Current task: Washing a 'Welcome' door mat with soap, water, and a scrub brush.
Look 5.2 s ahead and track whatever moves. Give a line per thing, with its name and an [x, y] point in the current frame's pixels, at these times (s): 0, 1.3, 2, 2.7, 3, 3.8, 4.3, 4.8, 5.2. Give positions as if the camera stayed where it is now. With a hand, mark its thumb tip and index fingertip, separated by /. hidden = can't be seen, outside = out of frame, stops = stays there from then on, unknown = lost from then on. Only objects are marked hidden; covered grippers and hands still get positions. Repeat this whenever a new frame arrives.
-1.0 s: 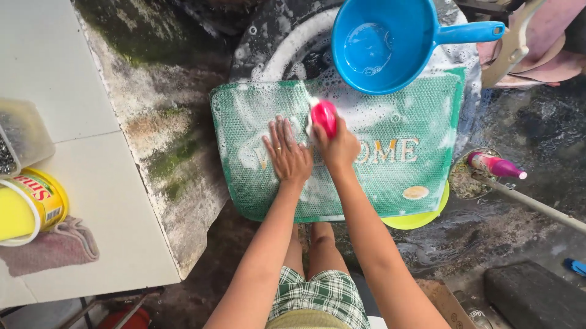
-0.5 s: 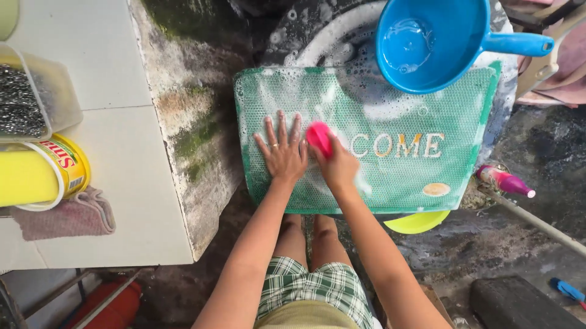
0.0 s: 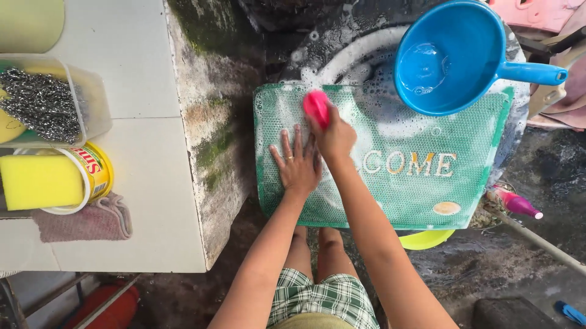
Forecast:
pink scrub brush: [317, 108] [400, 208] [388, 152] [411, 195] [431, 213] [401, 217] [451, 164] [471, 221] [479, 189]
left hand: [318, 153]/[311, 129] [359, 156]/[359, 132] [360, 156]/[362, 132] [318, 162]/[316, 141] [323, 163]/[323, 142] [386, 173]/[394, 152] [424, 172]/[434, 151] [446, 179]/[456, 153] [448, 179]/[456, 153]
right hand: [316, 132]/[333, 118] [385, 188]/[405, 179] [385, 165]/[406, 155] [381, 197]/[396, 197] [400, 218]/[417, 208] [390, 226]/[401, 215] [443, 184]/[464, 179] [459, 210]/[480, 206] [470, 193]/[488, 189]

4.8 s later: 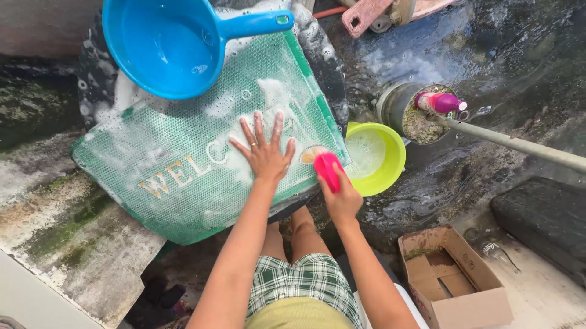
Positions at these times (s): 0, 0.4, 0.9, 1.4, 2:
pink scrub brush: [329, 171] [320, 135] [347, 166] [329, 123] [302, 116]
left hand: [298, 138]/[284, 111] [303, 136]/[292, 109] [305, 129]/[294, 104] [305, 128]/[293, 102] [232, 189]/[206, 175]
right hand: [314, 165]/[329, 151] [313, 144]/[329, 129] [327, 150]/[343, 137] [317, 128]/[334, 116] [278, 137]/[291, 118]

